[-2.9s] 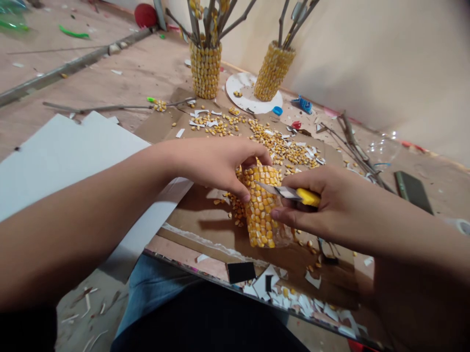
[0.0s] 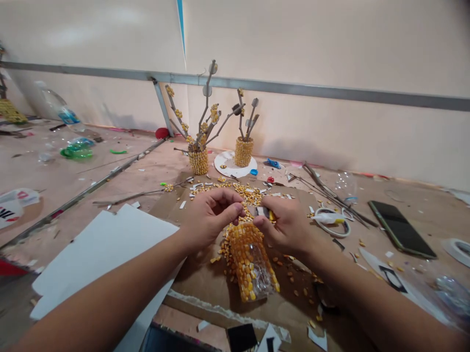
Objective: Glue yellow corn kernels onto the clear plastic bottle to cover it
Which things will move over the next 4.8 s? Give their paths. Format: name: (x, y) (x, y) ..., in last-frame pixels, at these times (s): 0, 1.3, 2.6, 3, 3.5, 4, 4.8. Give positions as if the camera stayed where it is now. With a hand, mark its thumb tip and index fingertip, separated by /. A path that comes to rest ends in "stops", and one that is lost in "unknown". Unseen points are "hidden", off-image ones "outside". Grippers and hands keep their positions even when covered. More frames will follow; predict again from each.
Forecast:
yellow utility knife: (269, 214) (282, 205) (285, 225) (285, 234) (284, 261) (285, 262) (280, 264)
left hand: (247, 209)/(242, 205) (246, 219)/(242, 216) (251, 213)/(253, 214) (246, 229)/(254, 212) (237, 248)/(252, 223) stops
right hand: (251, 218)/(271, 222) (258, 202)/(273, 211) (259, 218)/(254, 214) (280, 238)/(263, 243) (285, 269)/(262, 277) (275, 272)/(267, 279) (277, 272)/(264, 274)

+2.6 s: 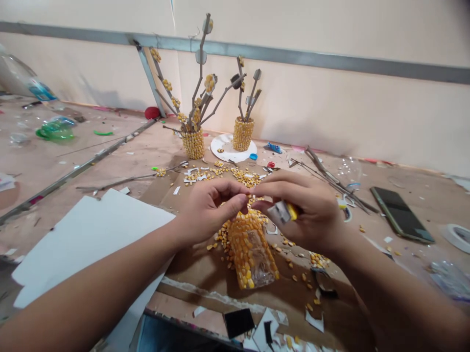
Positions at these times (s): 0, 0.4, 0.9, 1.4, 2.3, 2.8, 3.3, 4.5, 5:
yellow utility knife: (289, 211) (287, 222) (284, 249) (285, 250) (280, 253) (303, 176) hidden (273, 191) (285, 177)
left hand: (249, 198)/(251, 200) (243, 217)/(252, 198) (234, 236)/(250, 209) (236, 235)/(251, 209) (237, 237)/(251, 211) (232, 235)/(248, 210) (234, 191)/(230, 199) (233, 187)/(233, 191) (233, 191)/(238, 194)
right hand: (259, 205)/(253, 199) (281, 226)/(262, 231) (285, 256)/(260, 265) (274, 260)/(265, 268) (276, 260)/(263, 263) (286, 180)/(287, 186) unknown

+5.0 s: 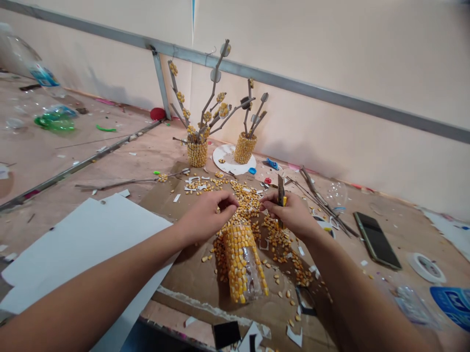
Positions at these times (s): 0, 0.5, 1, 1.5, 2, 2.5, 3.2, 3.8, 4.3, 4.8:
yellow utility knife: (282, 198) (276, 204) (282, 206) (315, 242) (323, 253) (343, 258) (279, 259) (292, 240) (300, 276) (305, 298)
yellow corn kernel: hidden hidden hidden hidden hidden (295, 261) hidden hidden hidden (270, 262)
left hand: (235, 208)/(239, 211) (234, 208)/(239, 211) (231, 206)/(236, 209) (236, 208)/(242, 210) (253, 225)/(256, 228) (292, 260)/(303, 266) (272, 241)/(258, 248) (270, 254)/(259, 262) (263, 247)/(265, 256) (268, 261)/(267, 268)
right hand: (260, 202)/(260, 205) (264, 208)/(261, 208) (272, 207)/(274, 210) (296, 240)/(291, 235) (298, 253)/(294, 252) (305, 265)/(311, 246) (269, 262)/(270, 265) (285, 244)/(287, 259) (270, 257)/(265, 253) (274, 272)/(269, 265)

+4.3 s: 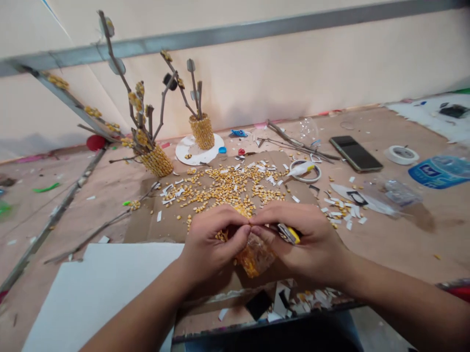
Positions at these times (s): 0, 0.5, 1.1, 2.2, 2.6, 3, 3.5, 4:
clear plastic bottle partly covered in corn kernels: (253, 250) (253, 250) (245, 242) (250, 238) stops
yellow utility knife: (290, 234) (298, 253) (297, 277) (287, 253) (286, 251) (285, 244) (284, 247) (283, 250)
left hand: (249, 225)/(254, 233) (257, 236)/(260, 243) (242, 249)/(243, 209) (237, 250)/(237, 223) stops
right hand: (259, 231)/(250, 232) (269, 242)/(260, 239) (284, 274)/(277, 276) (269, 261)/(272, 254) (264, 263)/(270, 253) (263, 259)/(274, 245) (263, 258)/(270, 238) (263, 258)/(268, 239)

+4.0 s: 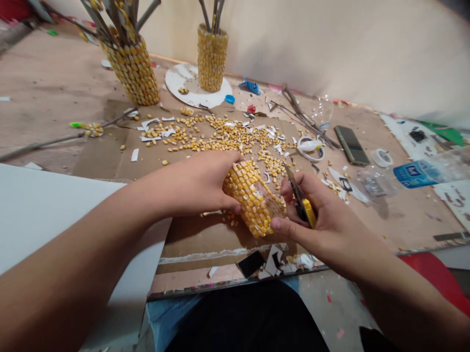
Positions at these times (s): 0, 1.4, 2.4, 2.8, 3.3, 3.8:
clear plastic bottle partly covered in corn kernels: (253, 198) (249, 205) (254, 209) (256, 204) stops
yellow utility knife: (306, 209) (284, 190) (298, 197) stops
white glue bottle with yellow label: (311, 146) (311, 146) (351, 104) (318, 138) (299, 155) (296, 160)
left hand: (238, 209)/(239, 179) (253, 188)/(239, 169) (252, 169)/(240, 181) (257, 163)/(242, 178) (253, 169)/(243, 180) (254, 169)/(244, 181)
right hand: (272, 218)/(281, 199) (289, 180)/(288, 179) (341, 103)/(325, 109) (303, 124)/(306, 147) (282, 153)/(294, 156) (280, 159)/(291, 162)

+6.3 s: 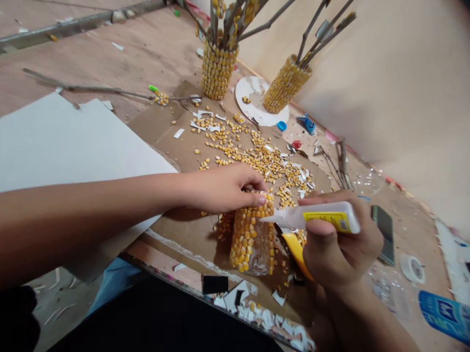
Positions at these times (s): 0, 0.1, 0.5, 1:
right hand: (309, 217)/(304, 208) (308, 217)/(303, 208) (302, 226)/(302, 209) (302, 228)/(305, 211)

